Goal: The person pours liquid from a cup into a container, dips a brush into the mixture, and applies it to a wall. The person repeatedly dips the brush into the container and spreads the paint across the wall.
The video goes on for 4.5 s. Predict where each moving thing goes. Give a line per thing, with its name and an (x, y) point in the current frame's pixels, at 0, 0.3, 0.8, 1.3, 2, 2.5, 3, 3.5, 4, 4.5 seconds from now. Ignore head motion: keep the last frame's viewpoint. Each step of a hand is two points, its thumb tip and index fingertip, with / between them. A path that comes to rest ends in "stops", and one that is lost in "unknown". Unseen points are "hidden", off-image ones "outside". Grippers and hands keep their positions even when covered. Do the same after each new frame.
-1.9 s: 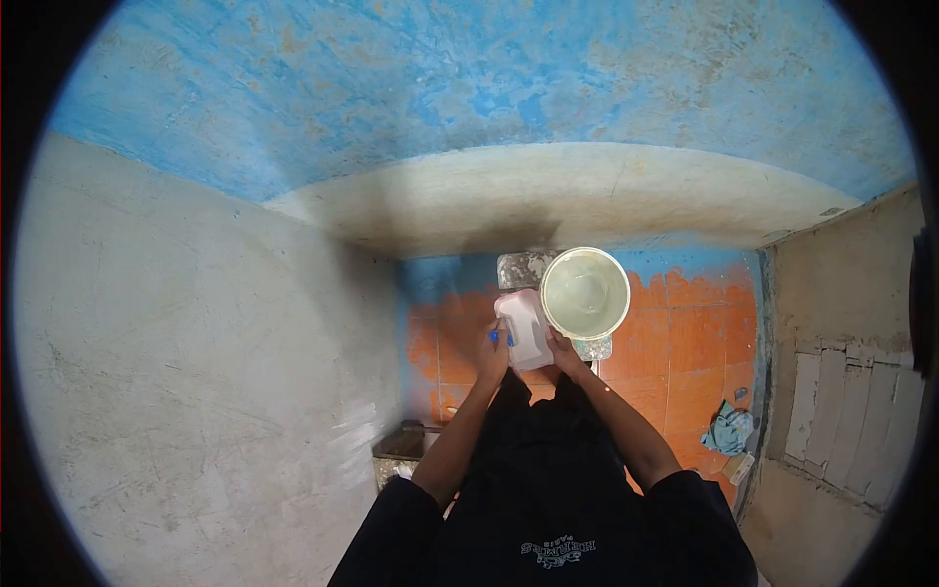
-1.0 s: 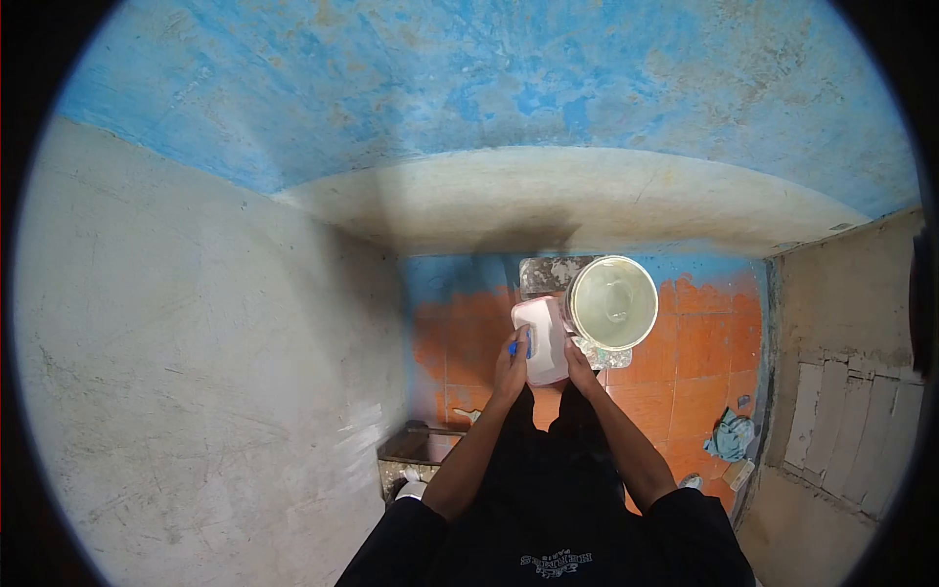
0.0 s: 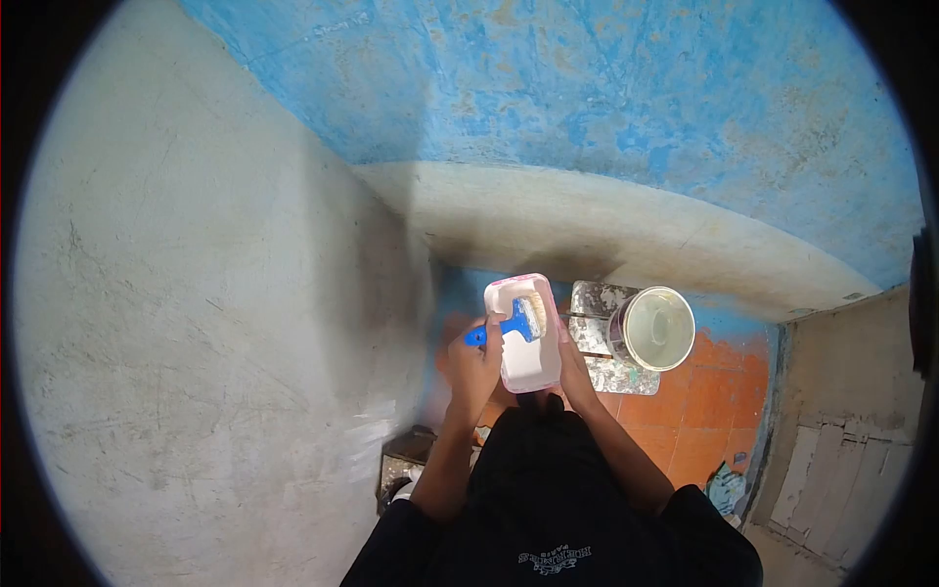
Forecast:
pink rectangular plastic paint container: (525, 333) (518, 328) (473, 266) (432, 232) (443, 199) (434, 188) (437, 184) (443, 187) (433, 195) (427, 200)
paintbrush with blue handle: (509, 326) (508, 321) (450, 247) (380, 188) (401, 154) (378, 142) (365, 157) (287, 104) (238, 61) (336, 168)
left hand: (495, 322)/(500, 320) (495, 317)/(504, 314) (435, 236)/(448, 245) (371, 196)/(380, 188) (395, 175)/(401, 160) (366, 157)/(372, 143) (352, 182)/(360, 160) (284, 133)/(278, 110) (253, 86)/(236, 74) (343, 196)/(333, 181)
right hand: (564, 332)/(551, 317) (558, 327)/(545, 314) (506, 265)/(500, 264) (461, 229)/(456, 228) (474, 196)/(473, 200) (465, 180)/(461, 180) (465, 175)/(461, 180) (470, 184)/(466, 187) (461, 189)/(455, 195) (451, 190)/(450, 198)

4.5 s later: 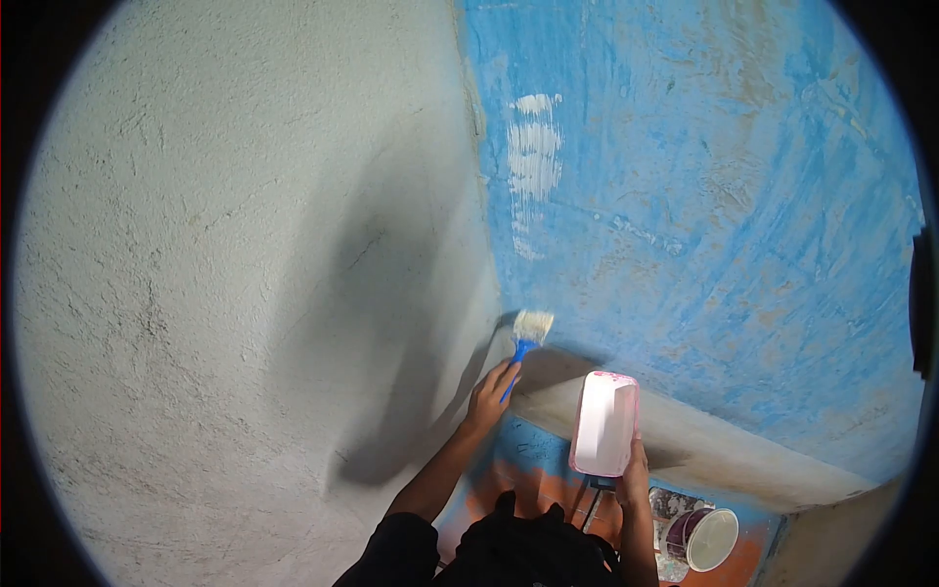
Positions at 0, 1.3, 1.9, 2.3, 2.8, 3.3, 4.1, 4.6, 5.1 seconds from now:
pink rectangular plastic paint container: (605, 424) (595, 434) (583, 433) (576, 430) (577, 430) (574, 435) (561, 439) stops
paintbrush with blue handle: (522, 349) (478, 99) (498, 339) (490, 228) (427, 49) (490, 296) outside (472, 116) (501, 268)
left hand: (517, 381)/(518, 365) (479, 153)/(479, 118) (487, 362)/(492, 346) (466, 239)/(480, 223) (415, 99)/(418, 61) (475, 334)/(483, 306) (415, 51)/(410, 9) (481, 165)/(473, 131) (485, 278)/(490, 267)
right hand: (639, 432)/(621, 427) (629, 442)/(610, 434) (616, 441)/(599, 433) (609, 436)/(592, 429) (610, 439)/(591, 431) (603, 447)/(589, 440) (592, 450)/(580, 441) (585, 448)/(573, 441) (586, 450)/(572, 439)

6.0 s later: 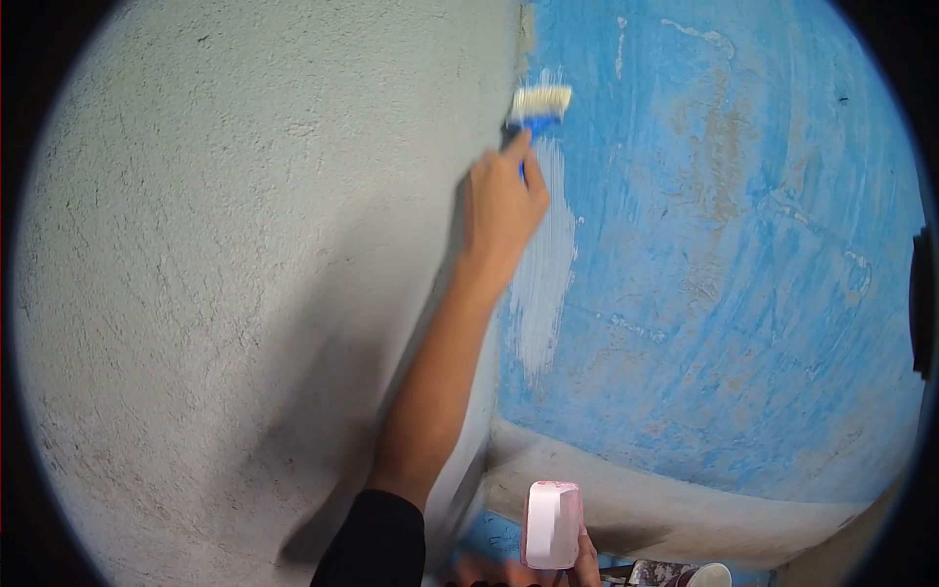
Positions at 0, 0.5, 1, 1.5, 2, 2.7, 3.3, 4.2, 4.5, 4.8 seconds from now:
paintbrush with blue handle: (533, 131) (518, 195) (516, 310) (519, 324) (505, 380) (513, 313) (510, 286) (498, 392) (497, 339) (503, 414)
left hand: (532, 157)/(521, 137) (517, 227)/(509, 200) (512, 337)/(508, 309) (513, 355)/(515, 330) (495, 392)/(499, 388) (513, 349)/(508, 318) (510, 325)/(503, 293) (496, 398)/(495, 388) (489, 367)/(487, 349) (497, 436)/(499, 420)

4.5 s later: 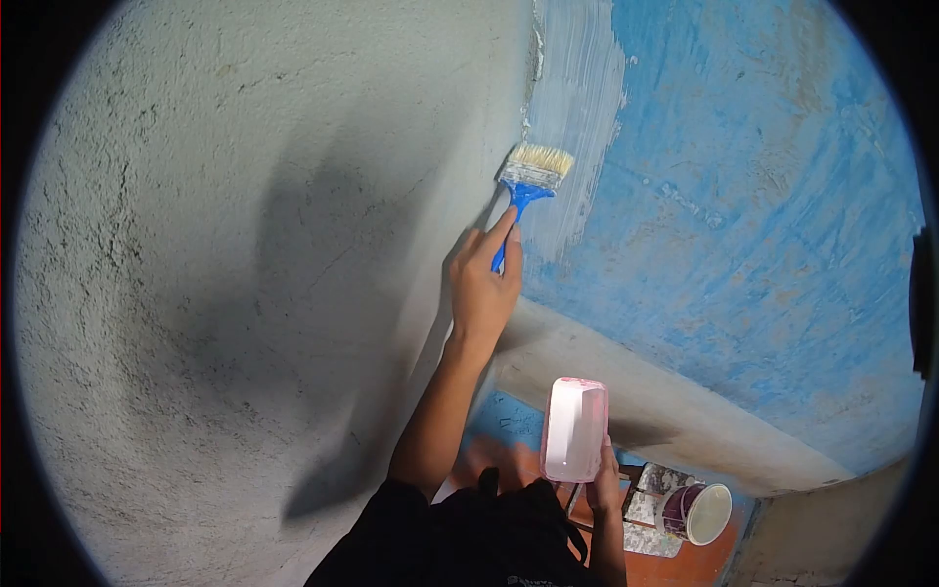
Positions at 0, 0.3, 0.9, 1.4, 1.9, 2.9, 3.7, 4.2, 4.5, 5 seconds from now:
pink rectangular plastic paint container: (575, 430) (577, 431) (581, 425) (584, 409) (602, 400) (608, 400) (607, 401) (619, 398) stops
paintbrush with blue handle: (521, 200) (522, 292) (536, 208) (547, 170) (511, 311) (517, 271) (538, 251) (533, 342) (561, 280) (574, 237)
left hand: (511, 236)/(508, 212) (514, 319)/(517, 300) (529, 220)/(528, 206) (537, 210)/(543, 177) (507, 325)/(505, 315) (510, 292)/(509, 278) (528, 274)/(527, 255) (528, 359)/(529, 345) (553, 290)/(550, 278) (565, 273)/(566, 249)
right hand: (608, 439)/(592, 430) (610, 441)/(594, 432) (614, 433)/(596, 423) (619, 414)/(600, 405) (636, 405)/(617, 399) (642, 404)/(623, 398) (640, 406)/(622, 399) (654, 404)/(633, 398) stops

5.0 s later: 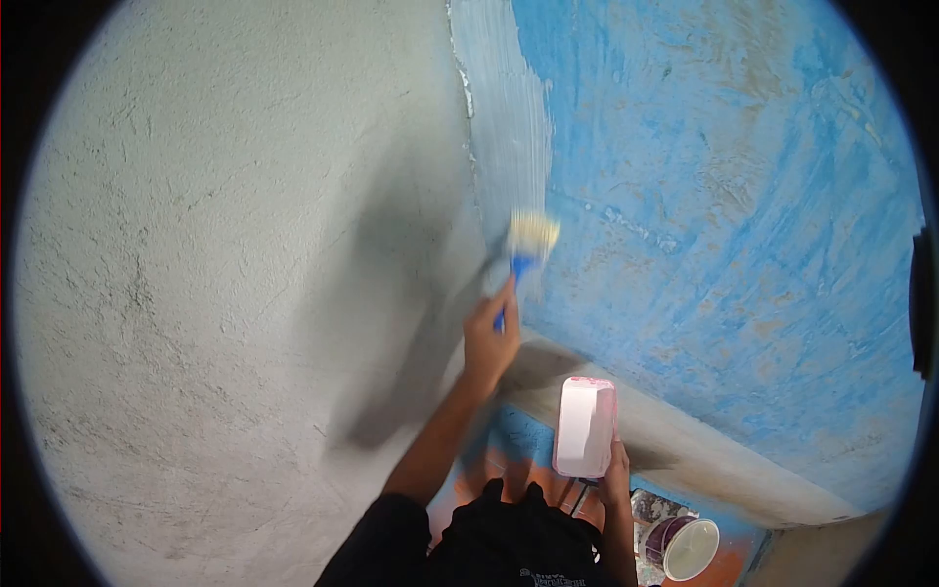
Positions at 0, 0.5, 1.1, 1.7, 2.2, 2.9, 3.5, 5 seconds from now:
pink rectangular plastic paint container: (585, 427) (591, 426) (590, 426) (584, 423) (589, 427) (586, 426) (575, 423) (560, 424)
paintbrush with blue handle: (519, 266) (512, 305) (511, 361) (508, 310) (500, 301) (512, 269) (485, 19) (477, 119)
left hand: (511, 300)/(511, 277) (505, 316)/(504, 303) (506, 369)/(506, 361) (502, 335)/(502, 321) (492, 323)/(490, 308) (497, 270)/(496, 264) (472, 41)/(470, 35) (447, 102)/(436, 117)
right hand: (618, 435)/(601, 427) (625, 434)/(607, 426) (624, 434)/(607, 428) (617, 432)/(601, 425) (621, 436)/(606, 428) (618, 434)/(603, 426) (608, 429)/(591, 422) (594, 428)/(578, 420)

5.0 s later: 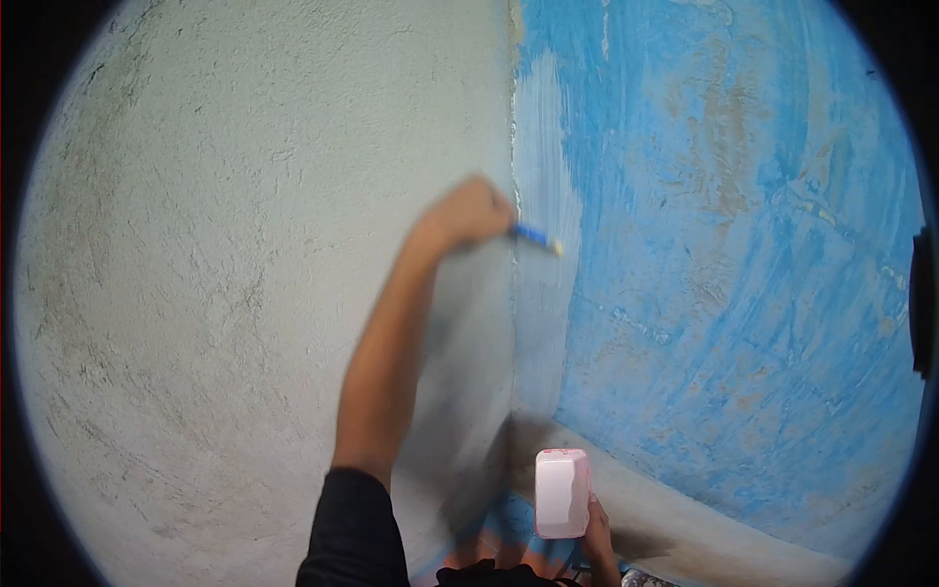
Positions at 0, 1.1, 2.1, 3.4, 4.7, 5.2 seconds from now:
pink rectangular plastic paint container: (562, 493) (579, 495) (575, 487) (582, 468) stops
paintbrush with blue handle: (527, 233) (537, 443) (573, 452) (559, 437) (565, 440) (582, 453)
left hand: (508, 218)/(498, 228) (528, 449)/(532, 439) (568, 435)/(565, 433) (532, 417)/(539, 422) (555, 409)/(550, 423) (590, 439)/(579, 443)
right hand: (593, 497)/(578, 491) (610, 502)/(597, 495) (606, 495)/(594, 487) (612, 477)/(602, 467) (610, 480)/(603, 470) (611, 482)/(603, 475)

